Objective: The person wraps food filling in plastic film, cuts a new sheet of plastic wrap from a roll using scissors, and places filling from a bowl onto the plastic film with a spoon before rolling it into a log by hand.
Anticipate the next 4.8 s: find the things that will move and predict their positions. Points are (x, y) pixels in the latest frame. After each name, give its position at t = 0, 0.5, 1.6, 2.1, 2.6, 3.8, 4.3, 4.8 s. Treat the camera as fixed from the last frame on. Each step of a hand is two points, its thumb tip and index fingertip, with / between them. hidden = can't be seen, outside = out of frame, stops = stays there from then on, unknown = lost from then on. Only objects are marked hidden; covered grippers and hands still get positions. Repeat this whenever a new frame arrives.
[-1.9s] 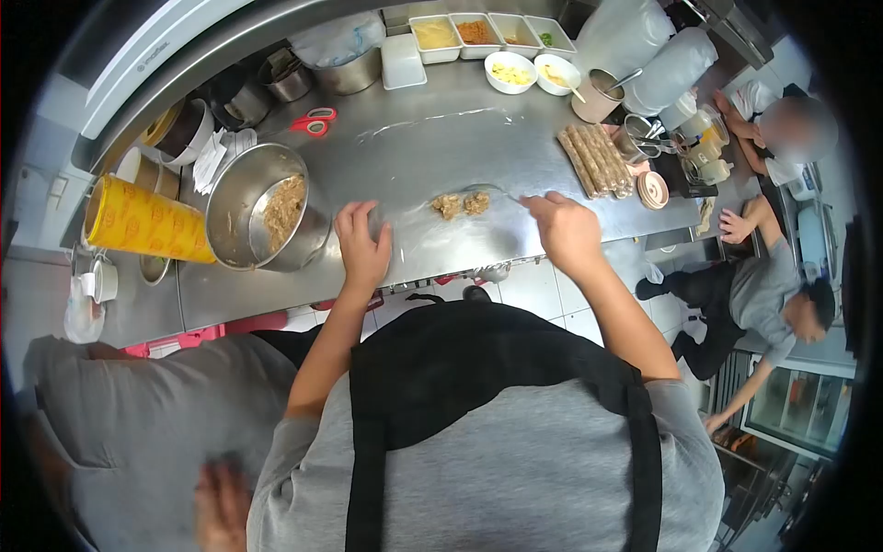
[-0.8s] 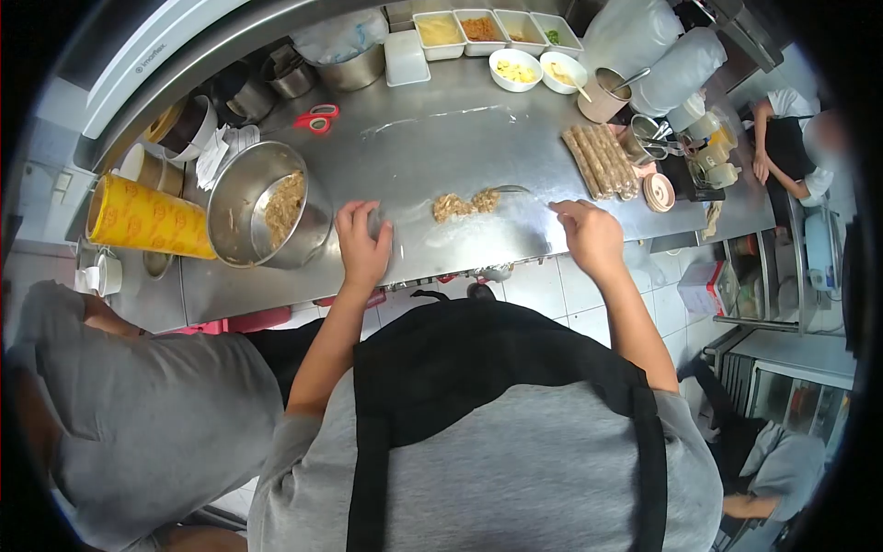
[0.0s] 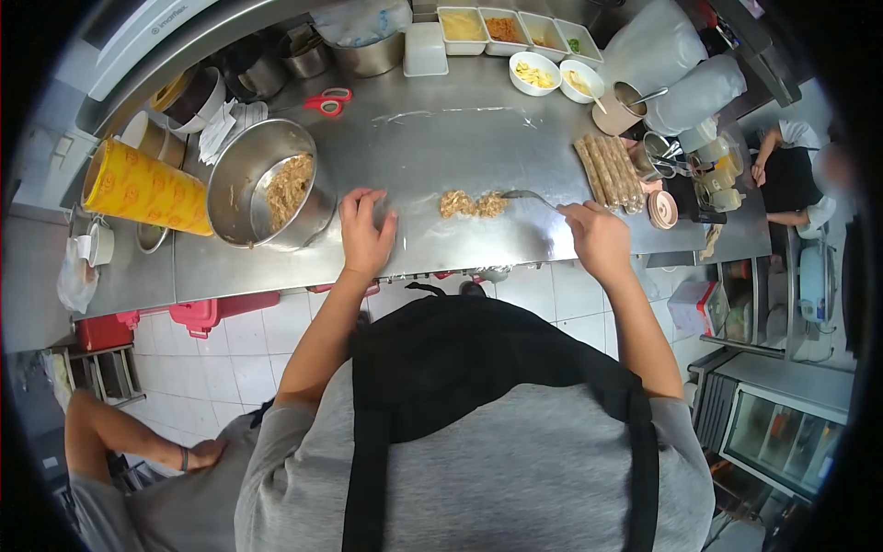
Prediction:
metal spoon: (538, 199) (525, 201) hidden hidden (607, 355) hidden (510, 204) (496, 195)

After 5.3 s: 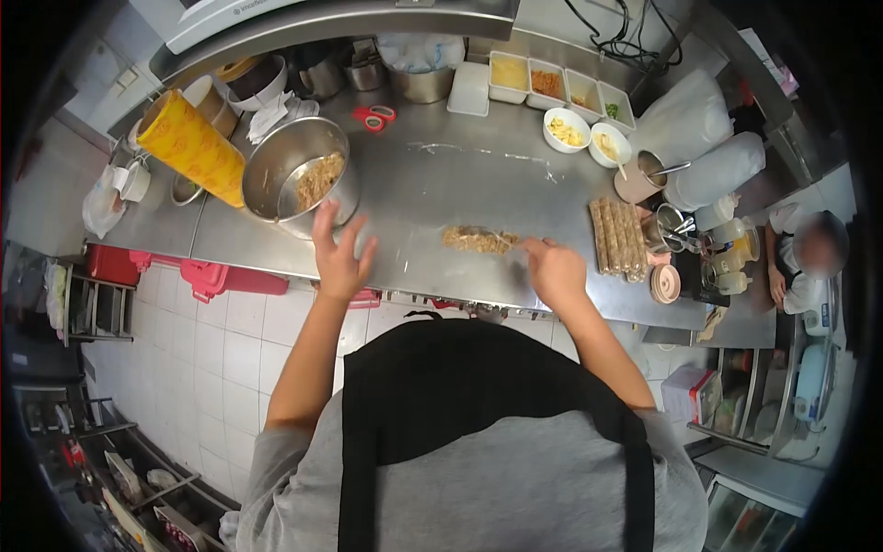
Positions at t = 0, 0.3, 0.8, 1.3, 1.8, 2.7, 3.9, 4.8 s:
metal spoon: (494, 235) (481, 245) (508, 237) (535, 245) (504, 259) (514, 246) (517, 208) (298, 195)
left hand: (370, 237)/(363, 218) (388, 252)/(383, 231) (386, 243)/(378, 225) (385, 243)/(376, 223) (383, 241)/(373, 222) (380, 241)/(369, 225) (379, 243)/(369, 226) (385, 298)/(379, 295)
right hand: (531, 256)/(524, 250) (517, 267)/(509, 259) (545, 257)/(536, 249) (568, 270)/(563, 263) (542, 283)/(537, 274) (549, 274)/(540, 263) (548, 252)/(538, 237) (318, 188)/(319, 183)

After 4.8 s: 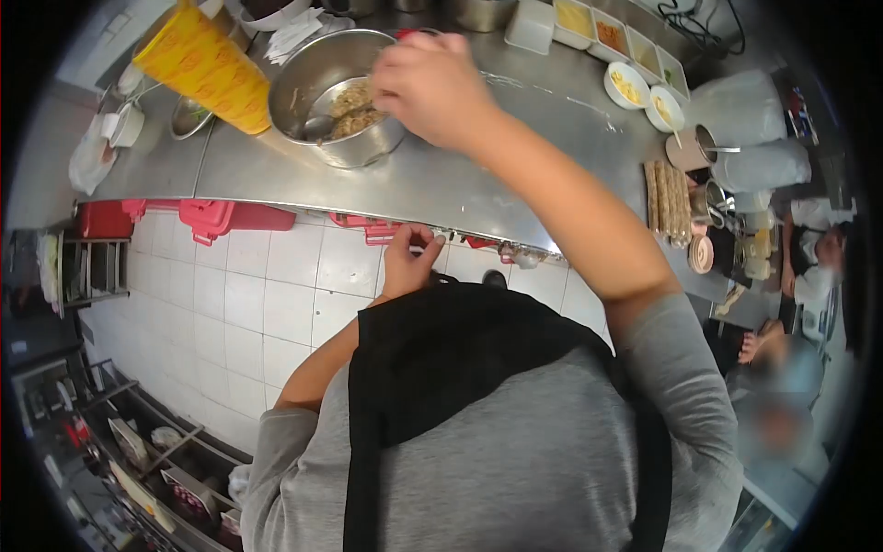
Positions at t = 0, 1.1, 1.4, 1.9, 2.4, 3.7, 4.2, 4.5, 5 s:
portion of filling with clear plastic film: hidden (540, 176) (538, 156) (542, 162) (535, 160) (543, 148) (542, 133) (541, 123) (542, 102)
left hand: (441, 238)/(433, 235) (459, 119)/(464, 124) (462, 90)/(464, 91) (547, 174)/(549, 149) (535, 175)/(542, 154) (544, 153)/(545, 142) (539, 127)/(537, 120) (537, 117)/(537, 110) (536, 98)/(536, 91)
right hand: (390, 104)/(391, 98) (609, 167)/(607, 164) (606, 134)/(609, 127) (558, 170)/(559, 155) (555, 175)/(558, 157) (569, 160)/(562, 145) (559, 141)/(556, 127) (559, 128)/(556, 117) (564, 101)/(564, 94)

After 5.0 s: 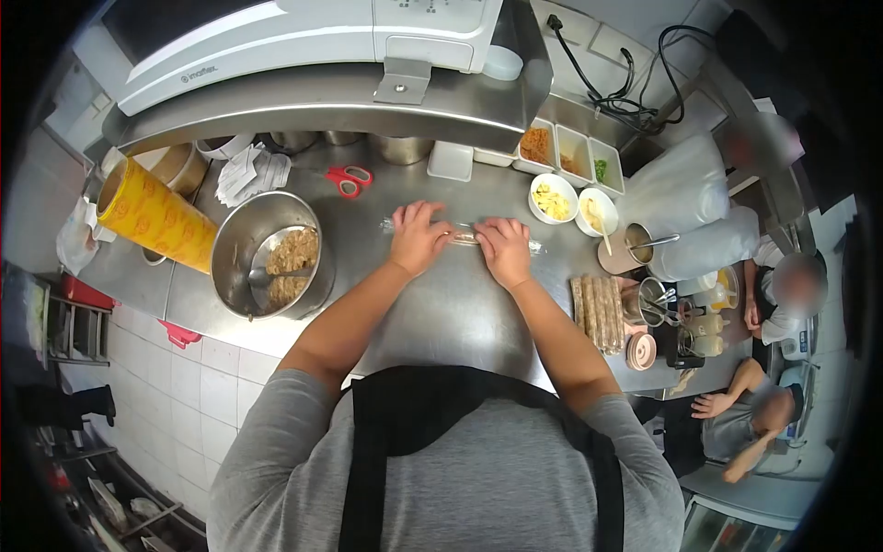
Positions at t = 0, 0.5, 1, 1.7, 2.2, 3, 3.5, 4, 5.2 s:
portion of filling with clear plastic film: (462, 236) (465, 222) (458, 327) (450, 362) (467, 220) (461, 301) (470, 221) (462, 217) (539, 285)
left hand: (450, 240)/(450, 234) (420, 214)/(421, 208) (403, 324)/(401, 316) (397, 354)/(397, 351) (421, 222)/(421, 218) (412, 299)/(410, 295) (442, 217)/(438, 219) (459, 213)/(452, 213) (532, 267)/(544, 269)
right hand: (477, 239)/(477, 233) (511, 227)/(510, 217) (510, 334)/(510, 326) (500, 362)/(500, 358) (507, 230)/(509, 232) (512, 310)/(513, 307) (500, 225)/(503, 225) (480, 219)/(482, 216) (538, 303)/(546, 293)

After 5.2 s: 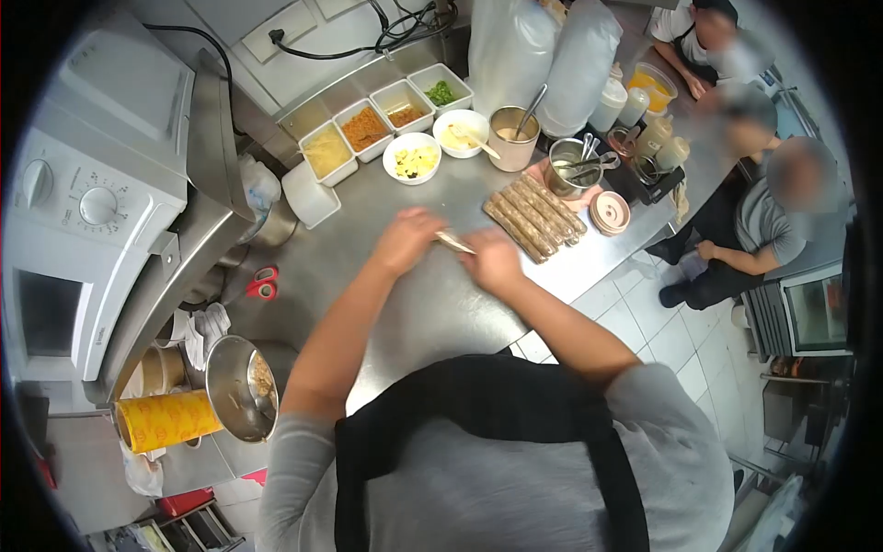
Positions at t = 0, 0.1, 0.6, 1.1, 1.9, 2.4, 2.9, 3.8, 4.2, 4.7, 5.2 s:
portion of filling with clear plastic film: (453, 241) (489, 243) (503, 239) stops
yellow roll of plastic wrap: (167, 420) (167, 420) (167, 420) (167, 420) (167, 420) (183, 420) (193, 439) (317, 526) (449, 413) (482, 343) (424, 339)
left hand: (431, 234)/(442, 226) (470, 236)/(481, 230) (498, 253)/(500, 231) (517, 262)/(503, 231) (509, 263)/(500, 226) (119, 416)/(99, 428) (159, 489)/(150, 493) outside outside (399, 415)/(381, 412) (327, 405)/(326, 398)
right hand: (463, 257)/(462, 244) (497, 262)/(501, 248) (512, 257)/(517, 253) (792, 302)/(770, 281) (512, 250)/(496, 216) (495, 265)/(489, 236) (689, 340)/(658, 294) (509, 396)/(497, 392) (599, 351)/(558, 358) (590, 303)/(570, 303) (782, 158)/(756, 114)

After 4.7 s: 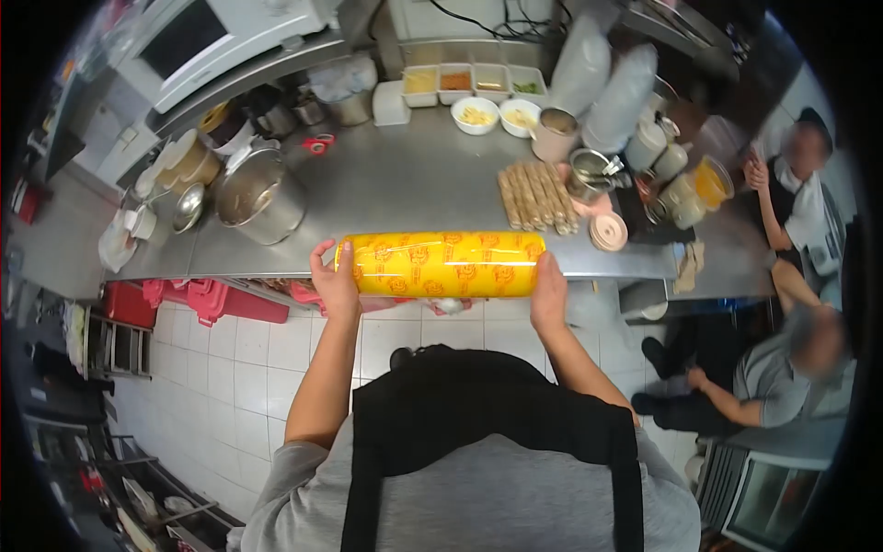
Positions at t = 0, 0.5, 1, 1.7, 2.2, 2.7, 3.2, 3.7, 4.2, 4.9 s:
yellow roll of plastic wrap: (443, 264) (401, 240) (387, 237) (392, 242) (391, 249) (394, 256) (363, 253) (381, 261) (393, 255) (393, 255)
left hand: (342, 243)/(332, 239) (300, 221)/(304, 219) (305, 212)/(312, 215) (353, 215)/(348, 212) (339, 223)/(335, 218) (314, 231)/(316, 227) (283, 176)/(285, 173) (330, 122)/(330, 123) (348, 148)/(344, 141) (370, 147)/(376, 142)
right hand: (541, 252)/(526, 252) (768, 188)/(748, 144) (383, 214)/(382, 204) (377, 218)/(387, 207) (426, 213)/(438, 206) (454, 222)/(462, 219) (449, 166)/(459, 161) (452, 107)/(455, 110) (441, 134)/(441, 132) (441, 137)/(440, 135)

